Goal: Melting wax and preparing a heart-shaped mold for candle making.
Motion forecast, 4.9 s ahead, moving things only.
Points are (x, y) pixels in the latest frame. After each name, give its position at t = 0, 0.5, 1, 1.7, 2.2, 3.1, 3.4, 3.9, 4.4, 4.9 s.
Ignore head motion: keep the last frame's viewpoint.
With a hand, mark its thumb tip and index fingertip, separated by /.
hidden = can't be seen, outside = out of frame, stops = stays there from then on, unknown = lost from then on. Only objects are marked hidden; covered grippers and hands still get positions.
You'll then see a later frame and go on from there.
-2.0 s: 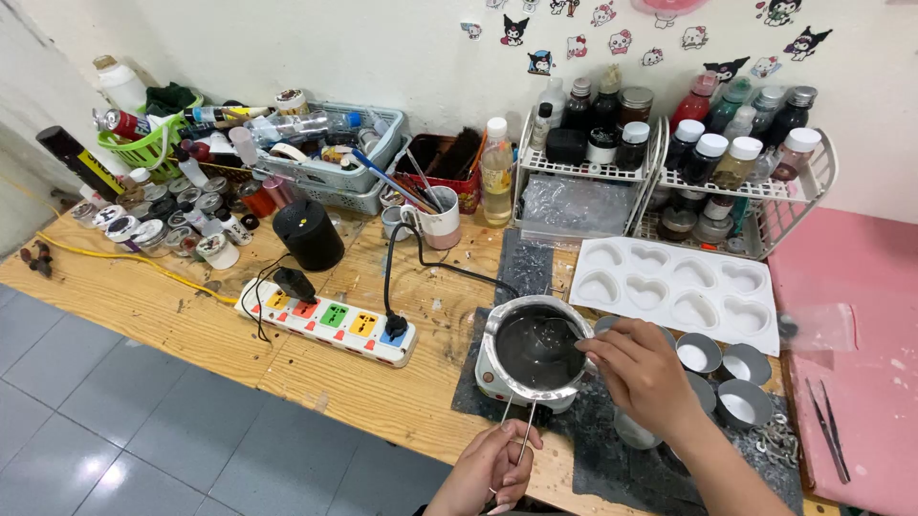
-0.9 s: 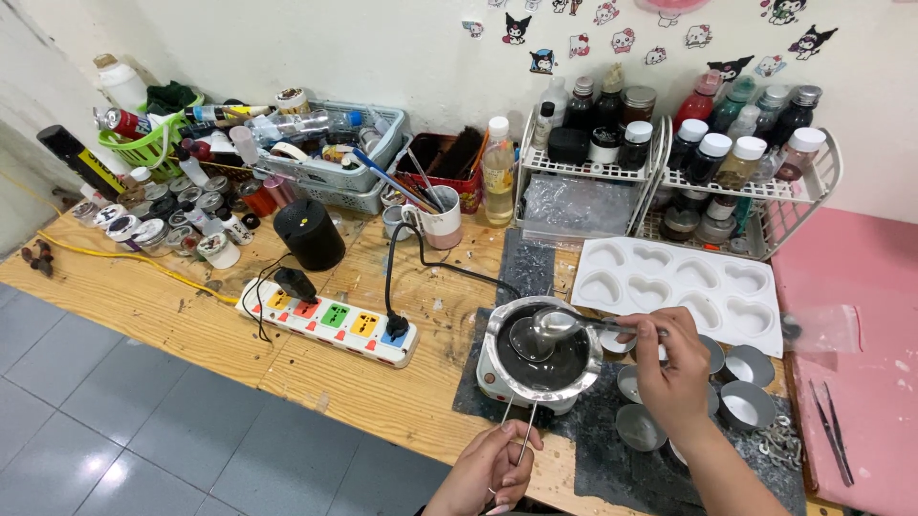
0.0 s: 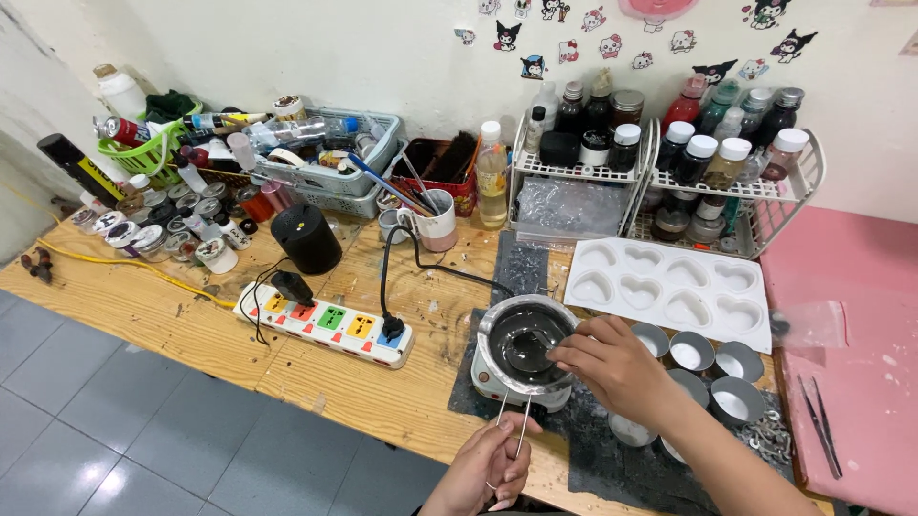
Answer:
steel melting pot with wire handle: (529, 344) (539, 353) (543, 358) (547, 357) (547, 358) (540, 353) stops
metal spoon: (545, 345) (560, 346) (574, 351) (568, 345) (564, 356) (544, 348) (546, 337) (570, 352) (538, 345) (565, 342)
small round metal tin: (526, 350) (541, 352) (556, 366) (557, 356) (545, 357) (542, 353) (543, 355) (545, 356) (539, 359) (539, 362)
left hand: (506, 418)/(536, 431) (486, 427)/(485, 406) (476, 395)/(458, 367) (489, 405)/(467, 382) (491, 409)/(470, 395) (488, 405)/(467, 388) (488, 407)/(467, 394) stops
right hand: (566, 370)/(553, 355) (590, 366)/(572, 351) (605, 375)/(593, 365) (601, 373)/(586, 358) (596, 375)/(580, 364) (576, 363)/(560, 352) (573, 349)/(561, 337) (593, 380)/(585, 363) (553, 361)/(559, 354) (600, 335)/(588, 341)

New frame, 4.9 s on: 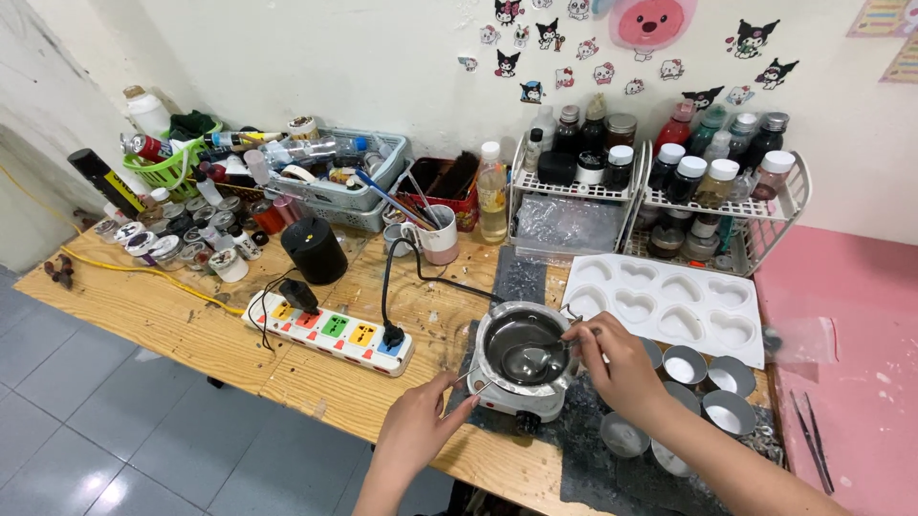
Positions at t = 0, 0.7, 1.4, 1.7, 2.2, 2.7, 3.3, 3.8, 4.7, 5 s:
metal spoon: (552, 345) (528, 354) (565, 341) (573, 334) (559, 372) (566, 385) stops
small round metal tin: (526, 363) (524, 365) (518, 353) (535, 348) (529, 339) (529, 339) (529, 339) (529, 339) (533, 346) (542, 349)
metal tweezers: (812, 440) (812, 440) (812, 440) (812, 440) (812, 440) (812, 440) (764, 387) (692, 369) (563, 335) (570, 335)
right hand: (581, 335)/(571, 341) (535, 361)/(540, 355) (600, 312)/(581, 324) (623, 308)/(602, 317) (587, 385)/(576, 374) (719, 410)/(730, 376) (772, 396)/(783, 390) (567, 335)/(589, 331) (587, 357)/(590, 347) (590, 352)/(593, 341)

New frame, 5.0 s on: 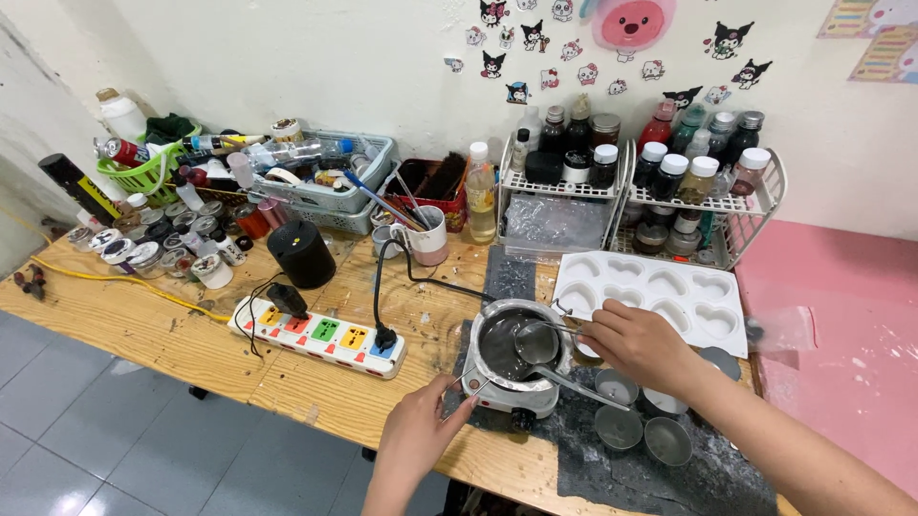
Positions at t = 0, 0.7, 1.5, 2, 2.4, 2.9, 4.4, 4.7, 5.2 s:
small round metal tin: (536, 343) (521, 339) (556, 342) (561, 341) (562, 341) (563, 341) (560, 347) (570, 347) (557, 319)
metal tweezers: (565, 327) (541, 321) (596, 336) (599, 337) (600, 338) (600, 338) (598, 345) (607, 346) (591, 307)
right hand: (585, 343)/(587, 332) (558, 334)/(564, 325) (607, 346)/(610, 337) (609, 347)/(614, 338) (610, 347)/(615, 336) (611, 348)/(615, 338) (611, 358)/(617, 349) (618, 357)/(627, 351) (602, 310)/(615, 308)

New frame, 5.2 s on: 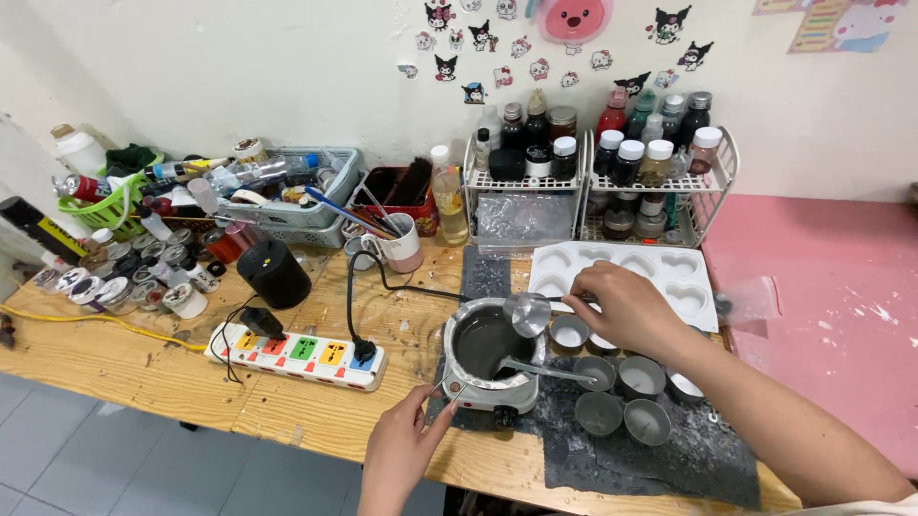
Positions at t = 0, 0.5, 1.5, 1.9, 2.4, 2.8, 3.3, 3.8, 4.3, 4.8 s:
metal spoon: (536, 370) (536, 370) (536, 370) (536, 370) (536, 370) (536, 370) (536, 370) (536, 370) (537, 331) (535, 331)
small round metal tin: (528, 314) (711, 411) (697, 421) stops
small round metal tin: (594, 374) (594, 374) (591, 375) (623, 334) (491, 334) (479, 333) stops
metal tweezers: (556, 300) (755, 394) (626, 360) (676, 321) (523, 314) (558, 306) (796, 399) (780, 400) stops
left hand: (454, 408)/(435, 396) (459, 426)/(447, 402) (477, 443)/(461, 408) (482, 446)/(468, 410) (504, 447)/(496, 422) (516, 451)/(508, 425) (534, 439)/(541, 443) (515, 421)/(537, 439) (496, 422)/(519, 444) (502, 419)/(523, 445)
right hand: (568, 301)/(581, 299) (752, 390)/(769, 388) (627, 364)/(635, 361) (672, 324)/(681, 325) (526, 319)/(538, 318) (564, 320)/(571, 310) (797, 408)/(808, 410) (749, 379)/(755, 359) (572, 319)/(562, 309) (556, 337)/(550, 332)

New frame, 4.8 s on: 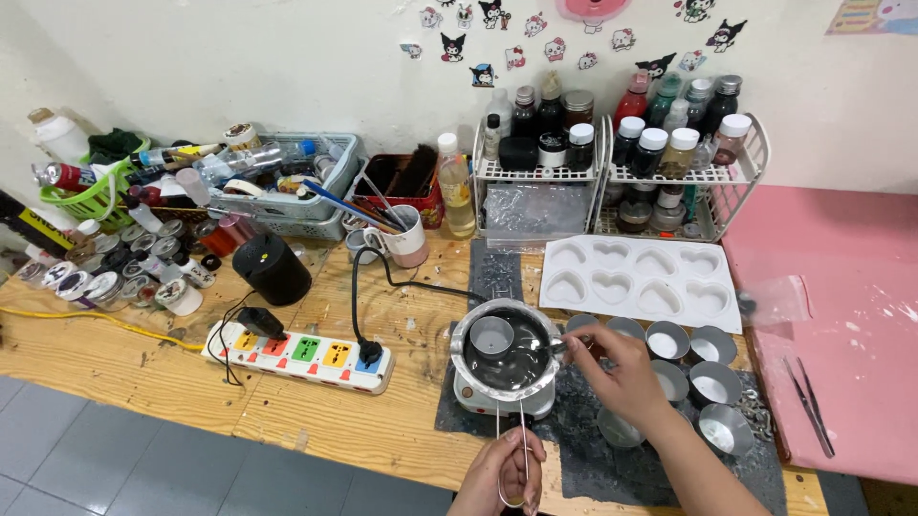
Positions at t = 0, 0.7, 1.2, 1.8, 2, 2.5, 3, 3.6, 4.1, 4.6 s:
steel melting pot with wire handle: (506, 350) (504, 349) (499, 348) (501, 349) (502, 349) (502, 349) (503, 351) (523, 345) (523, 343) (535, 354)
metal spoon: (554, 345) (540, 325) (538, 343) (539, 337) (541, 310) (535, 341) (538, 361) (553, 353) stops
small round metal tin: (491, 337) (491, 337) (491, 337) (491, 337) (511, 344) (512, 345) (509, 364) stops
white silicone heart mold: (640, 281) (640, 281) (640, 281) (640, 281) (640, 281) (640, 281) (640, 281) (640, 281) (656, 273) (650, 277)
left hand: (514, 428)/(537, 455) (511, 425)/(536, 455) (512, 426)/(535, 453) (511, 426)/(535, 454) (511, 428)/(536, 454) (513, 428)/(538, 454) (513, 429)/(538, 456) (503, 424)/(529, 452) (523, 476)/(548, 447) unknown
right hand: (573, 345)/(566, 338) (591, 312)/(579, 310) (553, 355)/(550, 340) (588, 307)/(576, 312) (583, 315)/(576, 307) (552, 364)/(547, 349) (556, 375)/(551, 360) (590, 390)/(586, 349) (744, 292)/(739, 276) (699, 286)/(691, 273)

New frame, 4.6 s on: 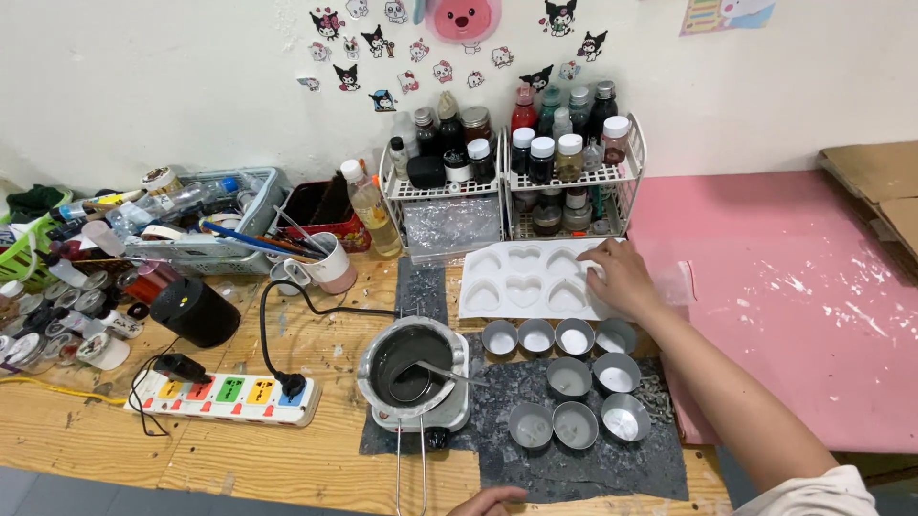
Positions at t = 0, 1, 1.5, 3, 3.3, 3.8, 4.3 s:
white silicone heart mold: (546, 278) (576, 217) (661, 197) (547, 274) (634, 200) (696, 252) (685, 256)
right hand: (584, 283)/(578, 271) (644, 154)/(622, 134) (830, 192)/(810, 186) (613, 261)/(623, 255) (674, 191)/(671, 178) (607, 250)/(607, 235) (653, 197)/(663, 188)

